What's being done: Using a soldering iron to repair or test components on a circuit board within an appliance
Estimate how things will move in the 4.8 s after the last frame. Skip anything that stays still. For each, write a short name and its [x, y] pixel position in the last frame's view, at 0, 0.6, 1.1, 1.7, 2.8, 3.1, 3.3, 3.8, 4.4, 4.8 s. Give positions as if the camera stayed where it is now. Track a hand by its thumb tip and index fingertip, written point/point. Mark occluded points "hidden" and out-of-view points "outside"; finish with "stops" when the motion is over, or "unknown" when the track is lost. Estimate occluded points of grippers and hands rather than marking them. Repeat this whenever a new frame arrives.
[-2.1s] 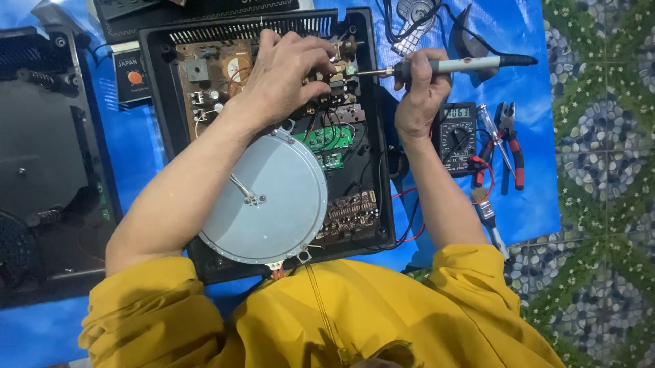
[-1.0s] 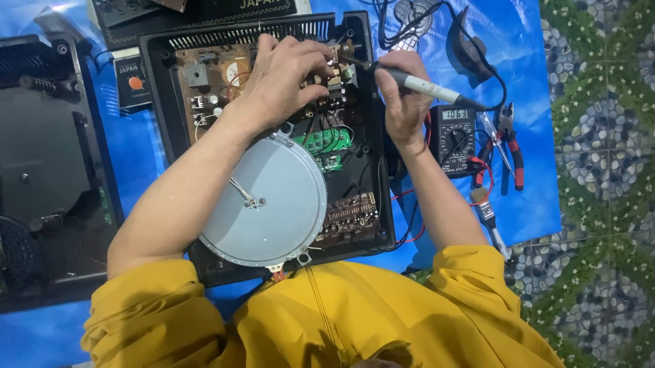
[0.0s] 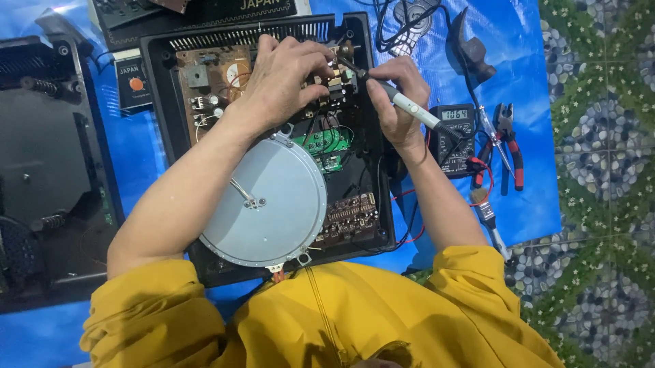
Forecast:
white and grey soldering iron: [398, 99] [390, 104] [391, 105] [393, 104] [397, 102] [400, 100] [400, 101] [400, 101] [404, 99] [426, 91]
right hand: [372, 81]/[373, 78] [360, 84]/[366, 76] [364, 82]/[368, 78] [366, 83]/[370, 79] [371, 81]/[373, 79] [374, 81]/[375, 79] [375, 81]/[375, 79] [375, 81]/[375, 81] [378, 80]/[377, 78] [403, 69]/[397, 78]

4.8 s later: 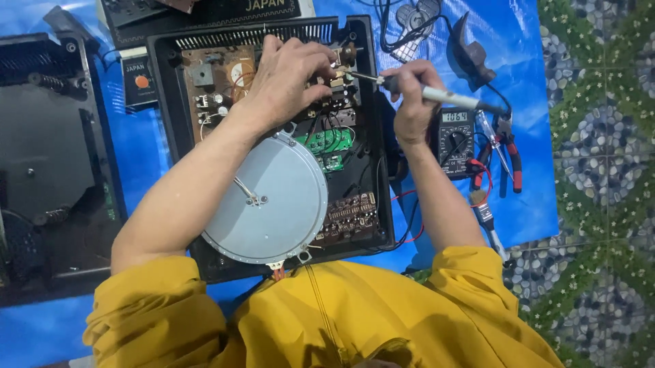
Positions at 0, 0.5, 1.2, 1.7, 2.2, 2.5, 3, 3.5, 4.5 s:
white and grey soldering iron: [428, 93] [432, 90] [432, 91] [439, 85] stops
right hand: [405, 71]/[399, 80] [409, 66]/[401, 81] [411, 69]/[402, 82] [416, 63]/[402, 77] stops

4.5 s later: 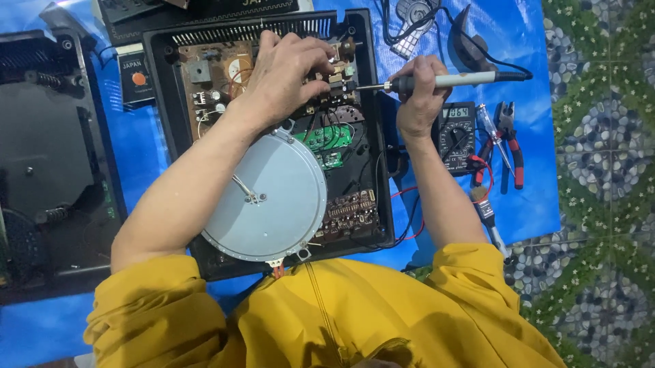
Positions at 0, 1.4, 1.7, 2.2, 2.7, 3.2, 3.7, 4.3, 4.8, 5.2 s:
white and grey soldering iron: [442, 81] [436, 82] [434, 82] [421, 81] [407, 90] [396, 100] [410, 94] [434, 83] stops
right hand: [418, 61]/[400, 81] [415, 60]/[401, 70] [413, 60]/[399, 72] [394, 63]/[394, 61] [377, 71]/[379, 69] [369, 77]/[372, 74] [386, 72]/[381, 76] [411, 61]/[403, 72] [408, 63]/[403, 71] [406, 64]/[401, 72]

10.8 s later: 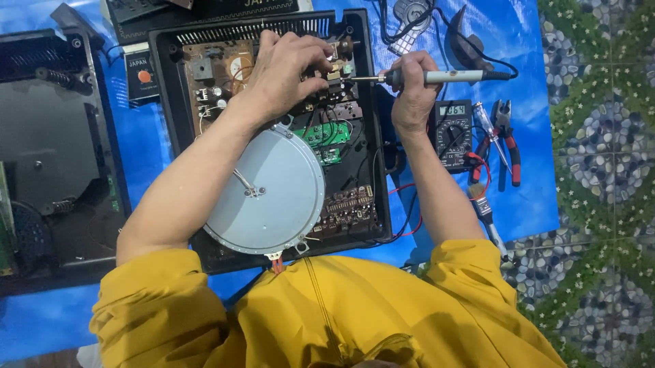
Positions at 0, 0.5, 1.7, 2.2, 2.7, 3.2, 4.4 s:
white and grey soldering iron: [430, 77] [433, 78] [433, 78] [432, 68] [412, 97] [412, 113] [413, 115]
left hand: [329, 89]/[327, 72] [329, 89]/[328, 71] [329, 89]/[325, 72] [327, 75]/[322, 61] [283, 112]/[277, 90] [280, 134]/[276, 122] [281, 134]/[278, 121]
right hand: [406, 58]/[399, 69] [407, 59]/[399, 73] [406, 58]/[400, 72] [413, 52]/[394, 70] [386, 93]/[385, 90] [390, 99]/[387, 104] [394, 101]/[391, 110]

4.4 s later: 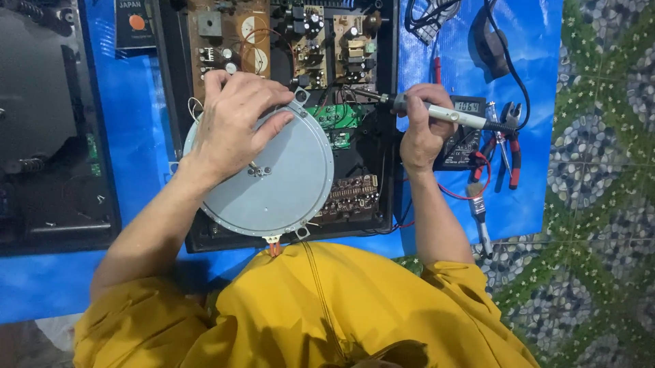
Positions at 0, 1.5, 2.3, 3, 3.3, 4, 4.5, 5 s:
right hand: [415, 93]/[410, 101] [408, 95]/[404, 97] [405, 95]/[404, 96] [407, 94]/[404, 99] [409, 94]/[404, 99] [404, 96]/[402, 98] stops

